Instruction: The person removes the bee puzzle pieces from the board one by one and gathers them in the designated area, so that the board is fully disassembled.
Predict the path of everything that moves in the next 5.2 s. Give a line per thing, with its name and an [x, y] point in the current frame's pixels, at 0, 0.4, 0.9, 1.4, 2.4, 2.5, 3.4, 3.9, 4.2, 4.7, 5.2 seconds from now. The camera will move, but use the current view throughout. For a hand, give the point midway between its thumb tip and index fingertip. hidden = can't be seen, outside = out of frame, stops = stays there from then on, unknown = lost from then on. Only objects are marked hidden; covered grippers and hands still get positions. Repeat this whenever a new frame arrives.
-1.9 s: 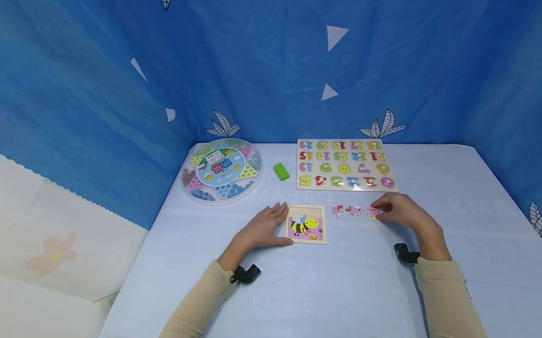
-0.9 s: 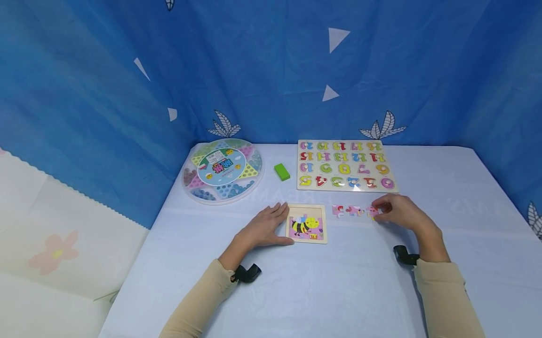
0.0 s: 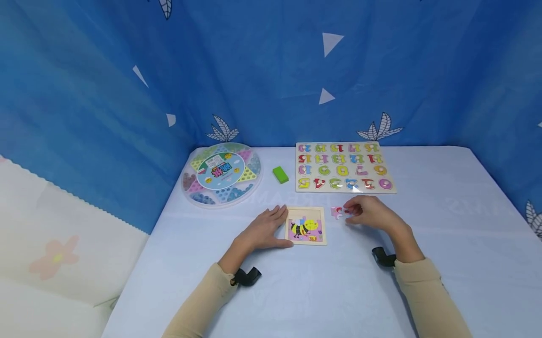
right hand: [346, 218] [325, 222] [307, 226] [297, 227] stops

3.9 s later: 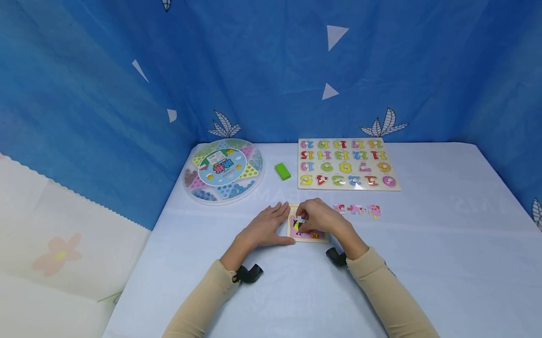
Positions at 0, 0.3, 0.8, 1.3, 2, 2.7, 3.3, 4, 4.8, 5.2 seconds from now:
pink puzzle piece with bee tail: [296, 221] [296, 221] [297, 221] [297, 220] [303, 218] [316, 220] [328, 221] [337, 223] stops
right hand: [297, 226] [298, 224] [298, 224] [297, 224] [304, 222] [316, 223] [330, 225] [340, 227] [344, 229] [345, 229]

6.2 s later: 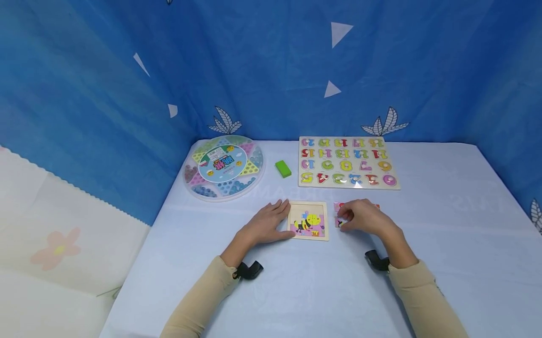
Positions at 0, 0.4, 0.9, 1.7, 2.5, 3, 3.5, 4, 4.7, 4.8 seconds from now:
right hand: [340, 226] [325, 225] [310, 223] [307, 222] [306, 220] [307, 221] stops

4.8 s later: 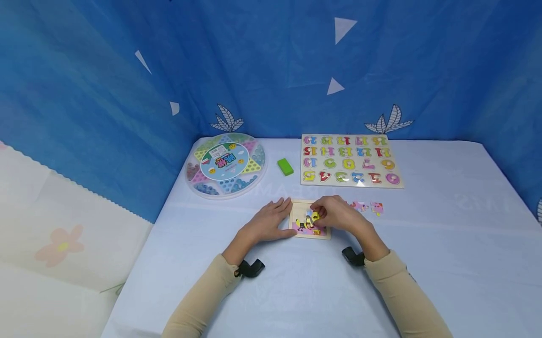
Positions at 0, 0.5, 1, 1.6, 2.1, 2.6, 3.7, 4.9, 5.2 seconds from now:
puzzle piece with bee stripes and blue wing: [312, 217] [315, 218] [328, 218] [343, 216] [356, 218] [363, 220] stops
right hand: [312, 219] [317, 220] [331, 218] [346, 220] [358, 222] [365, 224] stops

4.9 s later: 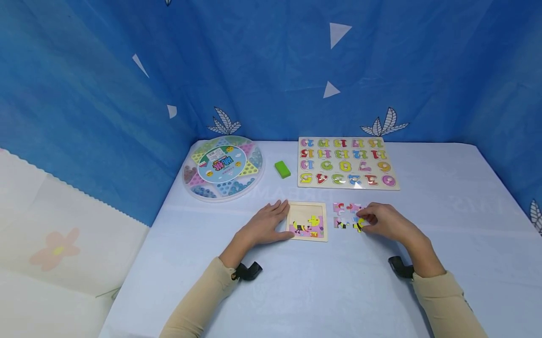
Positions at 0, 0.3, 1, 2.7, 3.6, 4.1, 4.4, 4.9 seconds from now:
right hand: [361, 226] [361, 226] [356, 225] [316, 224] stops

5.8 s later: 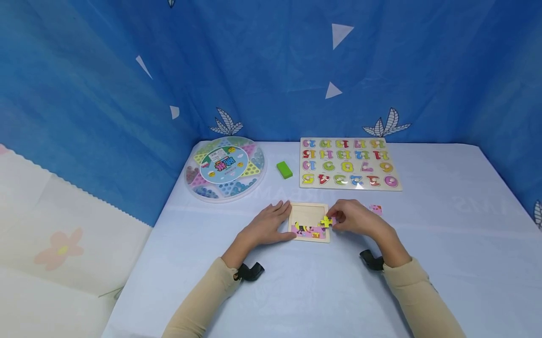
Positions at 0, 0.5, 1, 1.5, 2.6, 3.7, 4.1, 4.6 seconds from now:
yellow and pink puzzle piece with bee face: [328, 223] [340, 223] [355, 223] [373, 223] [378, 226] stops
right hand: [331, 226] [343, 227] [359, 227] [376, 227] [380, 231] stops

